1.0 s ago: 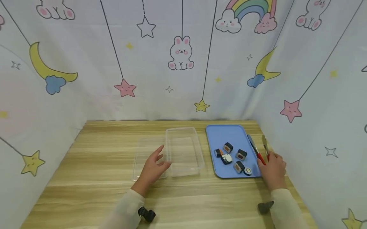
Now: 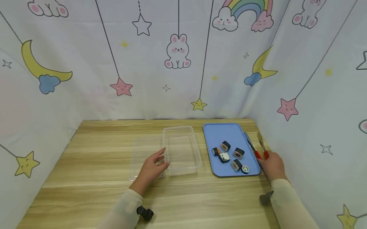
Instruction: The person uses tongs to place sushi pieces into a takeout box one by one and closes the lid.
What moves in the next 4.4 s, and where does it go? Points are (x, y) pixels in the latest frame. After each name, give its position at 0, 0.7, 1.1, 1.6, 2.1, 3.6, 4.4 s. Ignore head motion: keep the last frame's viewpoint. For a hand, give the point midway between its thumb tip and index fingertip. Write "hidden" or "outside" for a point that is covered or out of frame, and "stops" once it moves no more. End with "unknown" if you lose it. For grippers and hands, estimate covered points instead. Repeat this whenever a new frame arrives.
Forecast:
red-handled metal tongs: (261, 153) (248, 156) (249, 153) (247, 149) (247, 147) (191, 139) (224, 134)
square sushi roll with orange center: (225, 146) (225, 146) (228, 144) (229, 144) (228, 143) (173, 141) (173, 142)
right hand: (258, 155) (248, 158) (250, 155) (247, 152) (246, 151) (191, 141) (223, 136)

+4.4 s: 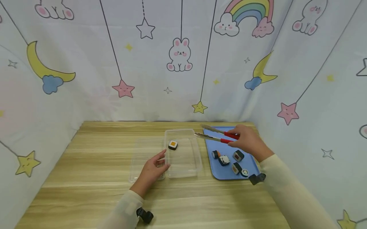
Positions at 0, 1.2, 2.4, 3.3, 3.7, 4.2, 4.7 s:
red-handled metal tongs: (224, 137) (238, 151) (199, 142) (267, 161) (267, 164) (265, 161) (226, 147)
sushi with orange roe topping: (216, 154) (216, 146) (171, 152) stops
square sushi roll with red center: (239, 155) (239, 155) hidden (240, 154) (241, 152) (240, 152) (198, 141)
right hand: (223, 139) (238, 153) (200, 143) (267, 163) (266, 165) (265, 163) (226, 148)

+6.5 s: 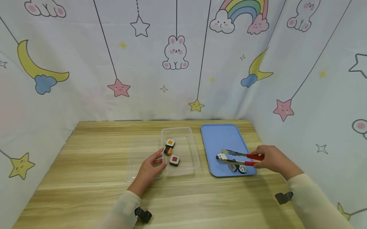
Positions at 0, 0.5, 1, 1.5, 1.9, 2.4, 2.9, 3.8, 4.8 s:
red-handled metal tongs: (246, 159) (244, 158) (241, 149) (201, 142) (195, 143) (234, 148) (258, 167) (261, 164) (220, 143)
white-topped sushi with black specks: (221, 158) (222, 157) (215, 146) (178, 145) (177, 148) stops
square sushi roll with orange center: (233, 167) (233, 167) (233, 167) (233, 167) (233, 167) (233, 167) (233, 167) (238, 162) (194, 141)
right hand: (246, 160) (244, 159) (241, 150) (202, 143) (196, 144) (234, 150) (259, 169) (262, 166) (221, 145)

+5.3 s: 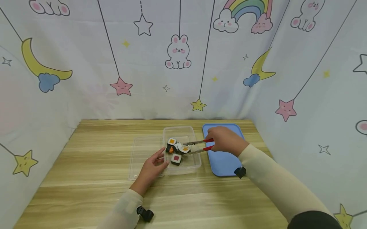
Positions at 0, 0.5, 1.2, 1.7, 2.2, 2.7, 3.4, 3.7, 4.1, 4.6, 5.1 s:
red-handled metal tongs: (205, 145) (225, 141) (270, 174) (269, 172) (268, 172) (255, 154) (197, 154) (196, 155) (229, 137) (261, 153) (260, 154)
small round sushi roll: (244, 170) (244, 170) (244, 170) (244, 169) (245, 168) (228, 149) (176, 160) (177, 164) stops
right hand: (205, 146) (226, 144) (271, 176) (270, 175) (268, 174) (255, 156) (199, 155) (198, 155) (229, 140) (258, 154) (258, 156)

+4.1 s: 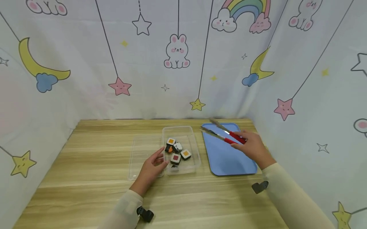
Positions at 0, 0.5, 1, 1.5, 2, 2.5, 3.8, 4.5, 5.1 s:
red-handled metal tongs: (228, 136) (260, 152) stops
clear plastic lid: (146, 157) (146, 157) (146, 157) (146, 157) (146, 157) (147, 156) (172, 123) (182, 114) (184, 126)
left hand: (164, 153) (168, 150) (168, 150) (137, 146) (138, 150) (135, 148) (152, 119) (163, 119) (163, 124)
right hand: (228, 139) (257, 153) (257, 155) (215, 138) (148, 151) (149, 149) (184, 119) (199, 114) (199, 124)

